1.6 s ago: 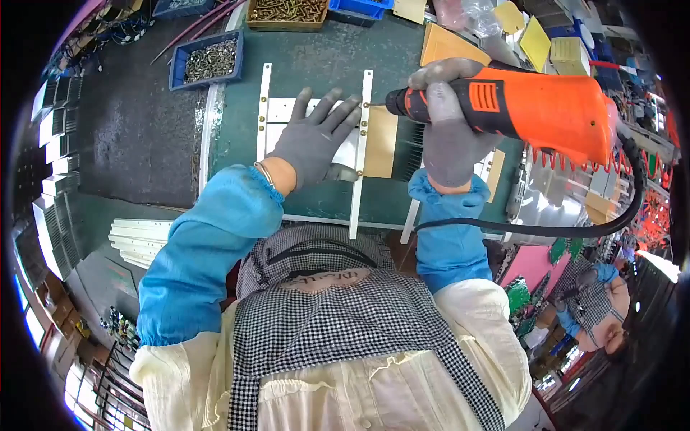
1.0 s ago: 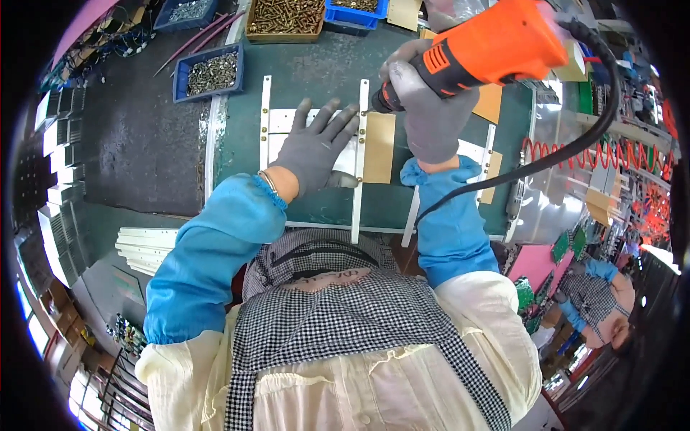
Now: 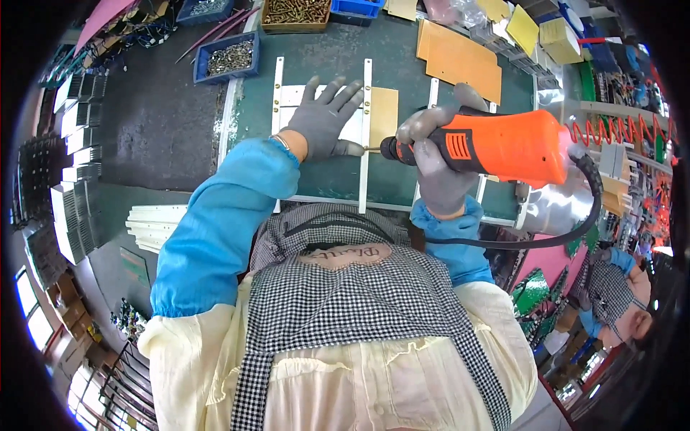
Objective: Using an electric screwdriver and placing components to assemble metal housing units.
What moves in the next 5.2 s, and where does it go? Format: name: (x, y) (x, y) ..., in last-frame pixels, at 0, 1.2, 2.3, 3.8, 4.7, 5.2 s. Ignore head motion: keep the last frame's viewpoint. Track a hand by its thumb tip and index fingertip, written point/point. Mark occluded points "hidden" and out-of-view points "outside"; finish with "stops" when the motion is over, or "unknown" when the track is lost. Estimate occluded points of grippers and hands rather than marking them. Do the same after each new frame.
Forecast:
orange electric screwdriver: (480, 147) (508, 110) (339, 21) outside (305, 4) outside
left hand: (360, 150)/(361, 91) (359, 148)/(357, 91) (293, 107)/(279, 111) (294, 105)/(282, 113) (289, 114)/(279, 114) (295, 110)/(286, 113)
right hand: (415, 139)/(458, 84) (447, 100)/(480, 38) (276, 54)/outside (243, 42)/(245, 4) (255, 45)/outside (243, 38)/outside

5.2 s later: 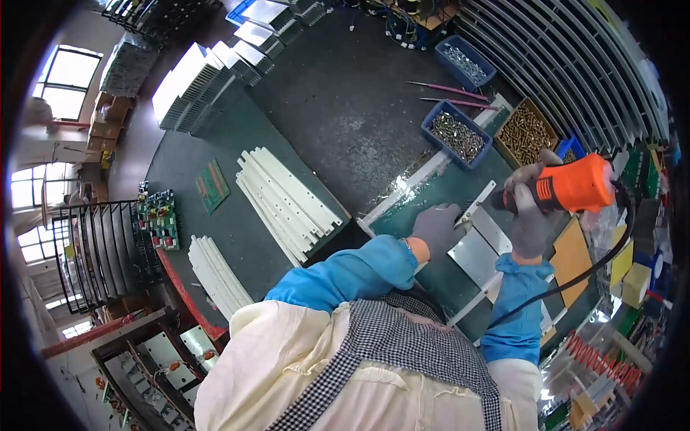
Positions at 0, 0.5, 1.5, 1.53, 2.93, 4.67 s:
orange electric screwdriver: (558, 187) (583, 250) (527, 198) (523, 194) (561, 330) (439, 302)
left hand: (468, 224)/(457, 216) (464, 225)/(453, 211) (453, 234)/(451, 216) (454, 236)/(452, 216) (436, 248)/(433, 233) (429, 241)/(441, 238)
right hand: (520, 188)/(540, 152) (546, 237)/(578, 193) (475, 216)/(496, 179) (476, 214)/(498, 177) (559, 331)/(582, 299) (422, 300)/(453, 246)

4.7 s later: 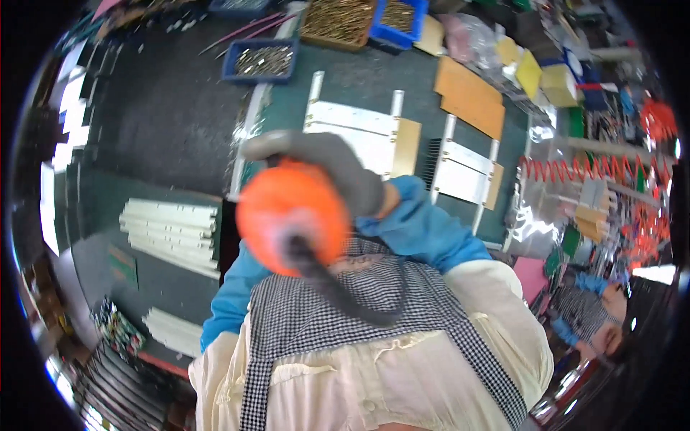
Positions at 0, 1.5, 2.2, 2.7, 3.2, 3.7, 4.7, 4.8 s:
orange electric screwdriver: (293, 213) (543, 266) (578, 244) (570, 213) (559, 203) (560, 202) (564, 212) (572, 219)
metal heatsink with white rails: (351, 131) (351, 139) (338, 124) (367, 130) stops
left hand: (289, 166)/(303, 155) (293, 154)/(307, 149) (285, 137)/(267, 121) (444, 153)/(416, 148) (436, 148)/(414, 149) (436, 148)/(416, 146) (470, 192)/(488, 152) (465, 199)/(484, 153)
right hand: (280, 224)/(253, 150) (556, 287)/(558, 263) (579, 241)/(578, 226) (562, 206)/(567, 191) (537, 191)/(557, 175) (540, 188)/(558, 176) (547, 198)/(564, 184) (556, 205)/(568, 194)

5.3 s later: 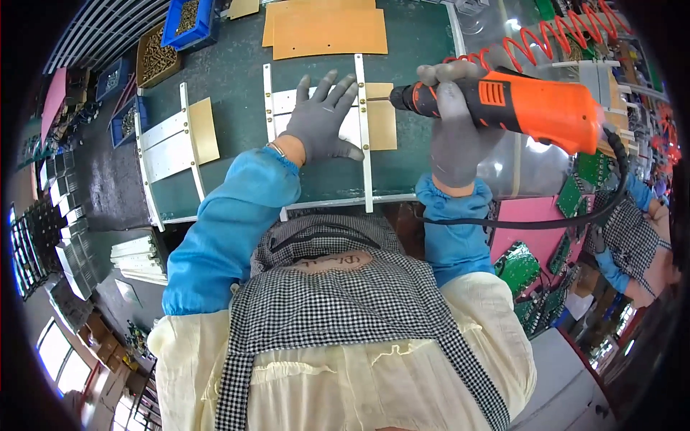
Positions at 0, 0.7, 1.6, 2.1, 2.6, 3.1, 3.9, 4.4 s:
orange electric screwdriver: (505, 105) (449, 47) (474, 43) outside (500, 68) (479, 136) (452, 125) (482, 94)
right hand: (445, 86)/(468, 59) (381, 69)/(405, 35) (411, 38)/(427, 24) (364, 31)/(371, 18) (405, 75)/(430, 36) (409, 140)/(443, 78) (375, 137)/(404, 82) (416, 88)/(460, 40)

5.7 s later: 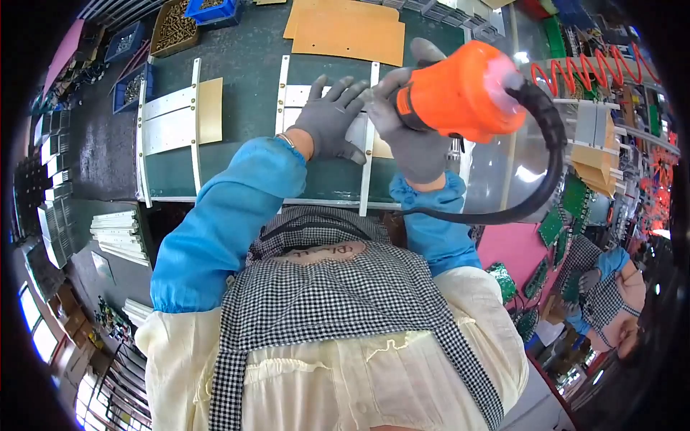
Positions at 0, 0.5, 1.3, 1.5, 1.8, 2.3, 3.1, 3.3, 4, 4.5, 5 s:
orange electric screwdriver: (453, 97) (465, 72) (409, 54) (370, 59) (355, 71) (366, 47) (308, 23) (296, 18) (327, 40) (282, 28) (336, 8)
right hand: (369, 103)/(401, 66) (389, 82)/(419, 45) (336, 61)/(371, 11) (302, 71)/(340, 21) (290, 84)/(316, 37) (302, 61)/(338, 3) (247, 75)/(268, 19) (241, 72)/(248, 45) (263, 72)/(294, 5) (235, 90)/(241, 42) (271, 33)/(283, 16)

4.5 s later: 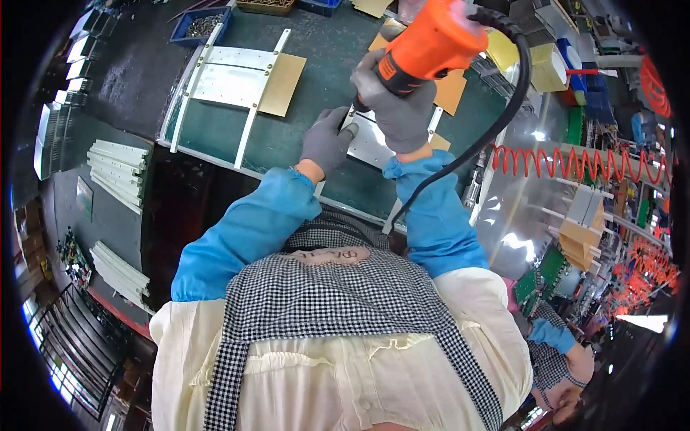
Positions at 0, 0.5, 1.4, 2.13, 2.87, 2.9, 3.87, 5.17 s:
orange electric screwdriver: (418, 54) (482, 71) (430, 14) (435, 100) (406, 110) (403, 107) (461, 210) (419, 191)
metal heatsink with white rails: (379, 137) (379, 137) (379, 137) (379, 137) (379, 137) (379, 137) (380, 137) (211, 67)
left hand: (353, 128)/(348, 110) (353, 127)/(348, 112) (354, 130)/(349, 114) (352, 148)/(340, 123) (349, 144)/(336, 110) (345, 144)/(333, 112) (333, 163)/(323, 162) (176, 96)/(183, 106)
right hand: (354, 80)/(375, 43) (426, 58)/(438, 50) (375, 39)/(389, 33) (390, 114)/(408, 60) (322, 146)/(334, 101) (316, 149)/(331, 98) (449, 194)/(445, 184) (232, 118)/(230, 117)

